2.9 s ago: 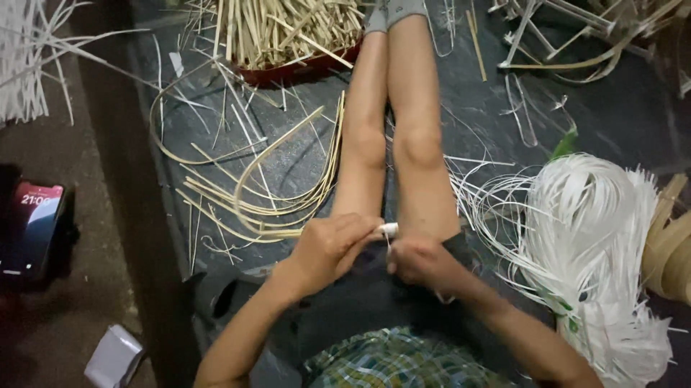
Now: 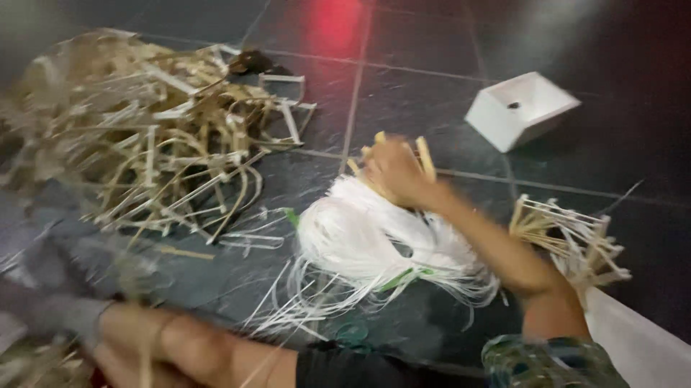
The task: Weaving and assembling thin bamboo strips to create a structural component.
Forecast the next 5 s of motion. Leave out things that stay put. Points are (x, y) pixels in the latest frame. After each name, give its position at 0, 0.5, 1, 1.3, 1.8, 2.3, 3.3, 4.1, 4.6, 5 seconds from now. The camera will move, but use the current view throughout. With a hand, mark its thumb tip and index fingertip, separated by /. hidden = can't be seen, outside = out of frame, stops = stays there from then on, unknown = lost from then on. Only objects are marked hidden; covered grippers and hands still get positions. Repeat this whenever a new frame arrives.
right hand: (386, 152)/(386, 141) outside outside outside outside outside (193, 336)/(186, 336) outside outside (146, 383)/(146, 370)

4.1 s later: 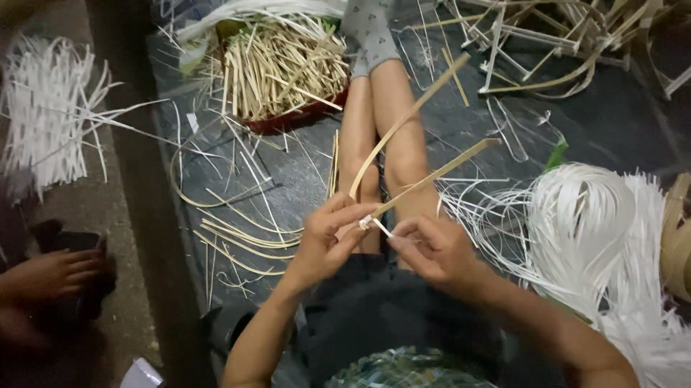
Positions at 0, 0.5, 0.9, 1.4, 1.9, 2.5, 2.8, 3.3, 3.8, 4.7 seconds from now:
curved bamboo strip frame: (361, 178) (360, 179) (345, 176) (352, 180) (345, 178) (372, 165) (385, 166) (344, 155) (297, 160) (348, 188)
white binding strip: (382, 227) (365, 215) (380, 175) (359, 228) (357, 200) (389, 195) (384, 195) (372, 195) (397, 216) (382, 229)
left hand: (367, 228)/(379, 206) (363, 231)/(365, 210) (351, 219)/(351, 204) (349, 221)/(352, 204) (356, 221)/(351, 199) (343, 202)/(343, 192) (348, 204)/(348, 192) (346, 193)/(349, 181) (357, 217)/(359, 209) (358, 233)/(366, 218)
right hand: (396, 243)/(396, 240) (367, 204)/(375, 195) (431, 138)/(437, 129) (368, 244)/(362, 228) (356, 181)/(362, 179) (425, 180)/(419, 167) (397, 181)/(388, 183) (396, 203)/(388, 206) (422, 228)/(418, 209) (413, 249)/(411, 258)

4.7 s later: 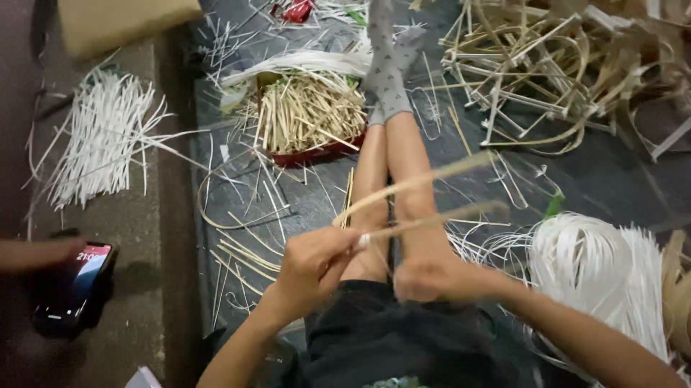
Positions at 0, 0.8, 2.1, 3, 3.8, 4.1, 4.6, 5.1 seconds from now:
curved bamboo strip frame: (348, 212) (311, 198) (350, 212) (330, 202) (346, 193) (339, 213) (275, 123) (326, 191)
white binding strip: (378, 253) (381, 254) (396, 255) (411, 229) (401, 262) (386, 273) (408, 208) (396, 213)
left hand: (356, 253)/(363, 238) (355, 221)/(355, 219) (378, 245)/(379, 232) (362, 249)/(370, 240) (375, 254)/(377, 238) (365, 253)/(374, 227) (262, 181)/(262, 169) (368, 214)/(373, 198)
right hand: (407, 275)/(406, 285) (458, 331)/(420, 301) (409, 280)/(416, 294) (435, 224)/(433, 231) (416, 261)/(415, 273) (395, 300)/(405, 323) (590, 258)/(582, 258) (409, 233)/(404, 197)

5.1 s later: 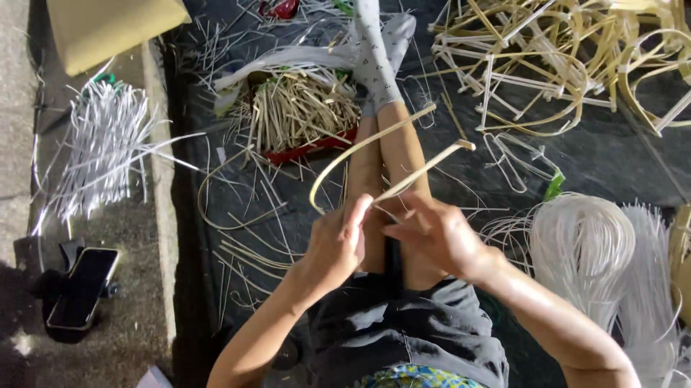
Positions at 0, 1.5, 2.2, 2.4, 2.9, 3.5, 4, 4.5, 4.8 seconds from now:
curved bamboo strip frame: (317, 192) (321, 195) (310, 205) (328, 210) (306, 214) (333, 208) (334, 216) (333, 218) (338, 226)
white binding strip: (391, 213) (386, 218) (366, 220) (368, 195) (392, 208) (330, 240) (334, 260) (336, 258) (421, 232)
left hand: (361, 215)/(367, 199) (383, 260)/(369, 250) (352, 230)/(351, 218) (350, 235)/(349, 224) (286, 209)/(285, 201) (319, 230)/(317, 211) (317, 242)/(316, 219) (326, 246)/(322, 229) (326, 246)/(326, 235)
right hand: (404, 234)/(401, 197) (404, 186)/(394, 185) (387, 227)/(381, 218) (387, 172)/(389, 174) (585, 223)/(590, 219) (351, 253)/(347, 241) (362, 274)/(353, 274) (358, 262)/(352, 254) (370, 240)/(367, 240)

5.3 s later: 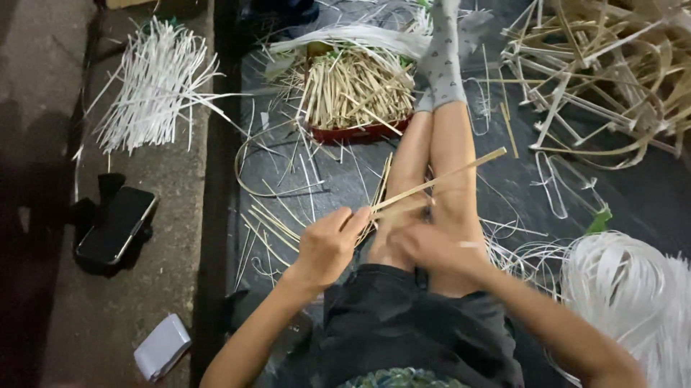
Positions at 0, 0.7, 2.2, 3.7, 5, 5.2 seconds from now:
curved bamboo strip frame: (380, 205) (361, 197) (374, 191) (361, 202) stops
white binding strip: (466, 245) (382, 206) (384, 217) (460, 228) (383, 227) (382, 253)
left hand: (366, 226)/(366, 213) (367, 230)/(367, 216) (373, 219)/(375, 206) (364, 231)/(369, 214) (375, 238)/(377, 224) (365, 231)/(374, 214)
right hand: (397, 236)/(398, 239) (394, 214)/(394, 212) (395, 240)/(394, 232) (395, 238)/(395, 241) (403, 219)/(400, 226) (395, 263)/(390, 263)

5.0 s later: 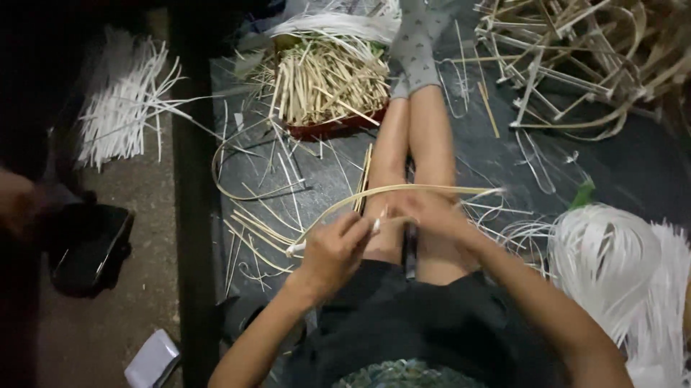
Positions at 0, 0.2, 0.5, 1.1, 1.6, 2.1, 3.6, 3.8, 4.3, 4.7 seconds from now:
curved bamboo strip frame: (351, 200) (351, 201) (363, 200) (358, 200) (364, 193) (355, 204) (349, 204) (348, 203) (338, 200) (348, 198)
white binding strip: (378, 223) (378, 249) (392, 227) (397, 231) (383, 220) (378, 224) (391, 225) (389, 207) (390, 214) (404, 258)
left hand: (370, 234)/(371, 221) (360, 228)/(368, 210) (368, 231)/(374, 217) (341, 215)/(346, 207) (371, 222)/(372, 210) (368, 239)/(368, 226) (380, 243)/(376, 231) (378, 246)/(374, 233) (379, 246)/(378, 233) (379, 247)/(383, 230)
right hand: (399, 214)/(397, 221) (391, 259)/(387, 259) (399, 234)/(397, 244) (452, 248)/(450, 259) (397, 242)/(396, 223) (391, 222)/(392, 234) (410, 207)/(404, 210) (398, 193)/(394, 203) (402, 188)/(398, 201) (404, 220)/(400, 235)

